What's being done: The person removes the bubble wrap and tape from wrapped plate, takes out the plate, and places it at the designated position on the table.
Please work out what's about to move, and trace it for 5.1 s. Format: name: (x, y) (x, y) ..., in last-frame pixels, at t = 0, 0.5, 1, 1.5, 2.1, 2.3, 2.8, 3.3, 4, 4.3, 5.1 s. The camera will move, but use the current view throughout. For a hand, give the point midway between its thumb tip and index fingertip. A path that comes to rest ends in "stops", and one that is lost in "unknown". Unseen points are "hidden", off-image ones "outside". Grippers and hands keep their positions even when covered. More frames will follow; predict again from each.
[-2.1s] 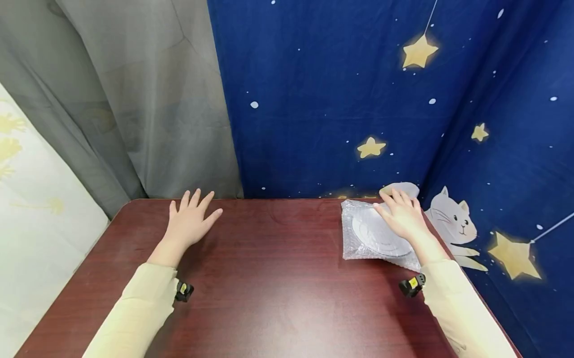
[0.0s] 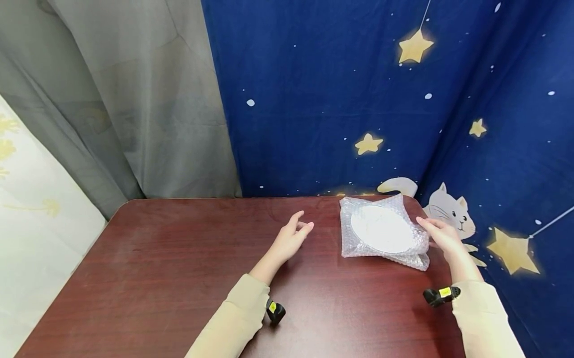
white plate with dark rim: (382, 229) (382, 229) (382, 229) (382, 229) (381, 229) (381, 229) (377, 225) (370, 222) (358, 224) (351, 225) (327, 228)
clear bubble wrap sheet: (381, 229) (381, 229) (381, 229) (381, 229) (380, 228) (380, 228) (376, 225) (368, 222) (357, 223) (349, 225) (325, 228)
left hand: (304, 217) (324, 220) (329, 221) (337, 223) (343, 225) (345, 225) (342, 223) (336, 225) (323, 226) (314, 226) (287, 230)
right hand: (420, 219) (415, 216) (407, 219) (405, 222) (404, 225) (404, 224) (400, 220) (394, 217) (387, 220) (379, 221) (355, 226)

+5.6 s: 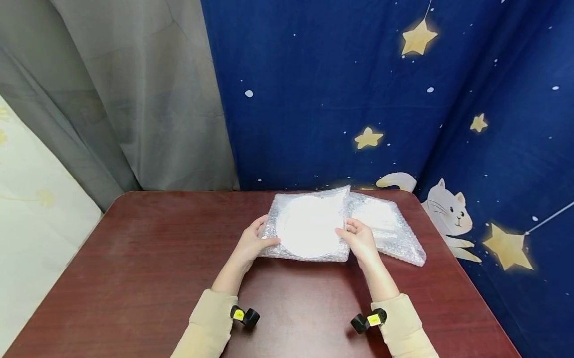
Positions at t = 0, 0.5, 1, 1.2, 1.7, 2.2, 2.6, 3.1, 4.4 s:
white plate with dark rim: (309, 227) (299, 231) (294, 233) stops
clear bubble wrap sheet: (307, 227) (296, 231) (291, 233) stops
left hand: (268, 229) (259, 232) (254, 234) (254, 235) (255, 232) (256, 231) (259, 230) (263, 232) (267, 233)
right hand: (335, 225) (323, 230) (317, 233) (317, 233) (316, 231) (316, 229) (316, 225) (311, 224) (299, 226)

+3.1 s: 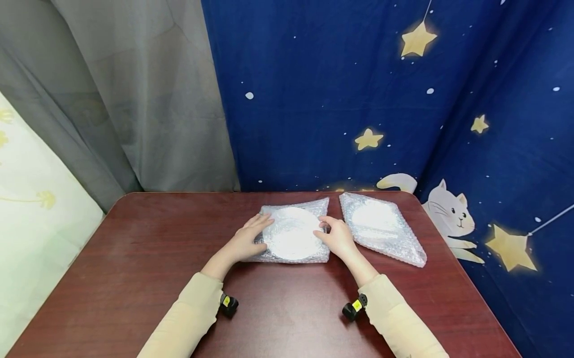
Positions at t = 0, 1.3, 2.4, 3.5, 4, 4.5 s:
right hand: (311, 225) (299, 227) stops

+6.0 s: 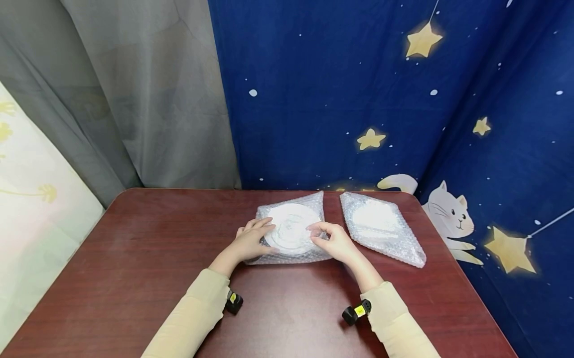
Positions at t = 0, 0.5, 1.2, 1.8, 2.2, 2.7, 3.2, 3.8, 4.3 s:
left hand: (272, 238) (269, 234) (266, 235) (259, 233) (252, 231) (241, 229) (230, 228) (210, 224) (203, 222)
right hand: (304, 235) (310, 243) (311, 265) (314, 263) (317, 261) (329, 254) stops

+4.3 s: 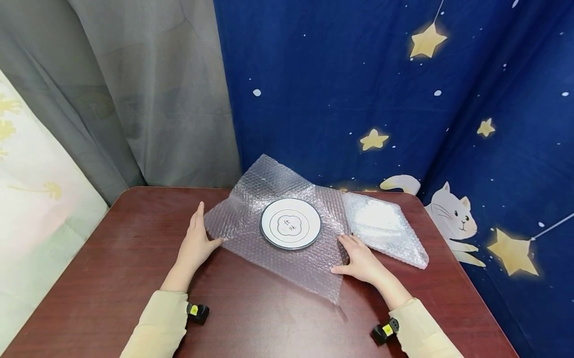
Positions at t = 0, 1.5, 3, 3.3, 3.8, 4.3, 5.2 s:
white plate with dark rim: (291, 224) (291, 224) (291, 224) (292, 224) (291, 224) (290, 224) (279, 218)
left hand: (205, 222) (219, 238) (257, 229) (262, 231) (262, 230) (260, 229) (247, 225)

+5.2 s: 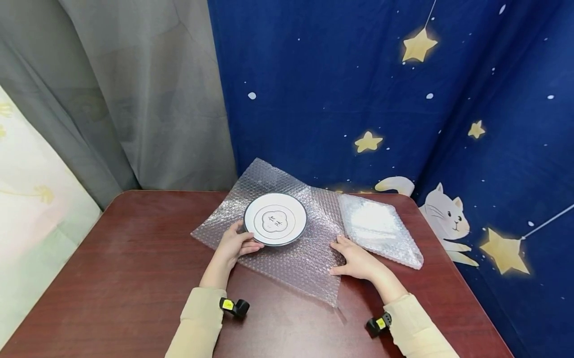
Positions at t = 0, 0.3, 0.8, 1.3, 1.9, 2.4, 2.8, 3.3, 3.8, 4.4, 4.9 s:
white plate with dark rim: (275, 220) (269, 218) (254, 212) (236, 207) (213, 206) (193, 206) (179, 207) (163, 210) (155, 215) (149, 222) (147, 225)
left hand: (243, 227) (237, 226) (222, 222) (205, 219) (184, 222) (163, 225) (152, 227) (138, 233) (132, 239) (129, 244) (126, 248)

